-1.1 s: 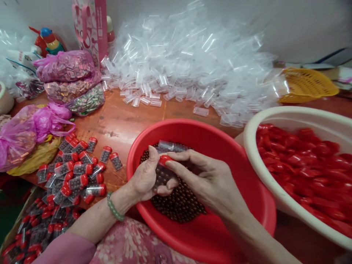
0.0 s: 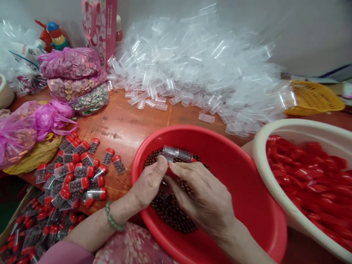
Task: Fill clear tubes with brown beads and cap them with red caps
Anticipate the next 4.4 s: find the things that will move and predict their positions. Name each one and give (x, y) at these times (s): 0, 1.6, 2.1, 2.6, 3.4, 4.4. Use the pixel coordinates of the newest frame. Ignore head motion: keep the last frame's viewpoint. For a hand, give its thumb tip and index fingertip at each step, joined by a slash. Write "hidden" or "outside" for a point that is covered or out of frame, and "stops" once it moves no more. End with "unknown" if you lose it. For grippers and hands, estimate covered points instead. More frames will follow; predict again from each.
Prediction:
clear plastic tube: (166, 186) (166, 183) hidden hidden (113, 161) hidden
red cap: (169, 170) (167, 168) hidden hidden (117, 154) hidden
clear plastic tube: hidden (164, 162) (164, 162) (166, 160) (168, 158) (156, 181)
right hand: (171, 176)/(164, 170) (156, 188)/(154, 156) unknown

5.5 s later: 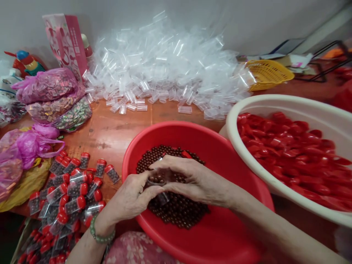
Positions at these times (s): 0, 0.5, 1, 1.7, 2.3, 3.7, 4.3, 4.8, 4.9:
clear plastic tube: (156, 181) (155, 182) (159, 189) (164, 193) (170, 187) (166, 187) (164, 187) (157, 185) (157, 186)
red cap: hidden hidden hidden hidden hidden (184, 174) (192, 187) (162, 177) (162, 179)
left hand: (164, 187)/(166, 185) (164, 188)/(168, 184) (170, 199)/(179, 192) (174, 201)/(179, 194) (182, 198)/(187, 190) (177, 198)/(179, 195) (176, 196)/(178, 194) (174, 191)/(171, 192) (173, 191)/(171, 192)
right hand: (160, 185)/(150, 177) (172, 185)/(176, 188) (175, 174)/(169, 176) (186, 182)/(184, 177) (184, 195)/(173, 188) (192, 181)/(183, 172) (216, 193)/(189, 182) (182, 187)/(161, 175) (182, 187)/(161, 176)

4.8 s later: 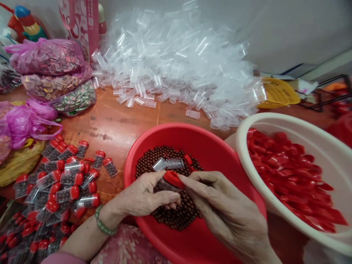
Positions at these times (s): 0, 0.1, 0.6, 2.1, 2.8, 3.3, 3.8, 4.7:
clear plastic tube: (167, 187) (166, 188) (164, 191) (159, 181) (158, 178) (80, 171) (52, 179) hidden
red cap: (173, 179) (173, 181) (168, 184) (160, 172) (160, 168) (82, 162) (56, 174) hidden
clear plastic tube: hidden hidden hidden hidden hidden (155, 190) (173, 181) (162, 200)
left hand: (188, 197)/(179, 195) (185, 196)/(178, 195) (180, 192)/(175, 195) (176, 185)/(174, 182) (171, 178)/(174, 161) (90, 165)/(87, 150) (61, 169)/(59, 167) (136, 200)/(136, 182)
right hand: (192, 192)/(177, 178) (192, 192)/(176, 179) (186, 195)/(167, 189) (155, 188)/(152, 161) (152, 185)/(151, 157) (155, 192)/(159, 185) (169, 175)/(170, 178) (151, 192)/(157, 199)

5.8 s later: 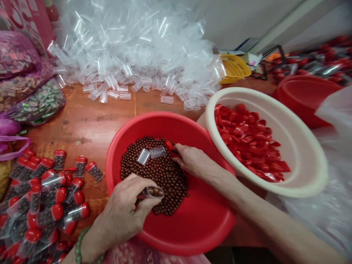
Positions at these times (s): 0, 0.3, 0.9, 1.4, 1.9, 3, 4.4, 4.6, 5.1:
clear plastic tube: (152, 193) (141, 185) (132, 184) (126, 180) (127, 181) (141, 180) (138, 180) stops
red cap: (169, 146) (167, 149) (154, 189) (141, 197) (141, 202) (155, 172) (156, 166) (156, 167) (141, 179)
left hand: (155, 195)/(158, 191) (151, 189)/(151, 185) (156, 192)/(145, 183) (144, 182)/(137, 177) (147, 187)/(138, 181) (149, 187)/(156, 175) (147, 187)/(150, 181) (149, 186)/(152, 180) (152, 186)/(156, 180)
right hand: (176, 157)/(175, 154) (172, 157)/(173, 160) (157, 186)/(158, 191) (153, 196)/(141, 185) (165, 208)/(144, 206) (161, 176)/(151, 172) (161, 170)/(159, 161) (162, 172)/(157, 162) (156, 181)/(139, 179)

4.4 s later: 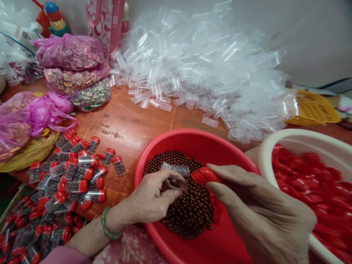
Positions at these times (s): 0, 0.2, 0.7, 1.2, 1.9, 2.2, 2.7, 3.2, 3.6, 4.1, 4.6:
clear plastic tube: (175, 183) (177, 184) (173, 185) (174, 184) (175, 185) (174, 186) (173, 200) (148, 199) (65, 169) hidden hidden
red cap: (204, 175) (204, 176) (183, 182) (185, 180) (179, 178) (177, 176) (166, 183) (154, 191) (66, 162) hidden hidden
clear plastic tube: (166, 167) (166, 167) (166, 167) (166, 167) (166, 167) (166, 167) (166, 167) (166, 167) (168, 169) (166, 173) (177, 172)
left hand: (183, 193)/(187, 188) (185, 192)/(190, 188) (188, 194)/(193, 190) (190, 194)/(195, 185) (188, 193)/(192, 191) (199, 193)/(189, 192) (168, 168)/(180, 186) (138, 174)/(154, 189) (73, 161)/(75, 150) (153, 178)/(157, 170) (173, 182)/(172, 167)
right hand: (209, 181)/(213, 170) (209, 183)/(212, 171) (198, 190)/(188, 180) (192, 189)/(188, 179) (174, 194)/(176, 172) (169, 191)/(177, 164) (167, 194)/(169, 173) (169, 194)/(164, 170) (171, 175)/(166, 163) (166, 171)/(163, 169) (188, 178)/(179, 157)

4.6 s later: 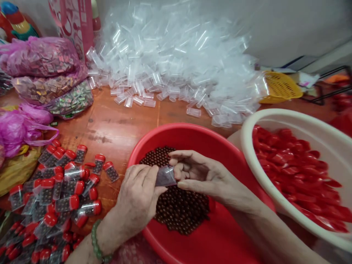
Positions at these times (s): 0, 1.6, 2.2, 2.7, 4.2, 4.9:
clear plastic tube: (166, 176) hidden (171, 197) (169, 196) (164, 189) (181, 199)
red cap: hidden (192, 177) hidden hidden hidden (204, 159)
left hand: (163, 185)/(161, 169) (138, 175)/(144, 156) (176, 210)/(178, 176) (175, 205)/(177, 201) (169, 195)/(173, 190) (191, 207)/(194, 201)
right hand: (176, 180)/(166, 157) (151, 200)/(144, 196) (185, 223)/(164, 199) (187, 213)/(183, 202) (200, 177)/(199, 178) (200, 160)/(198, 155)

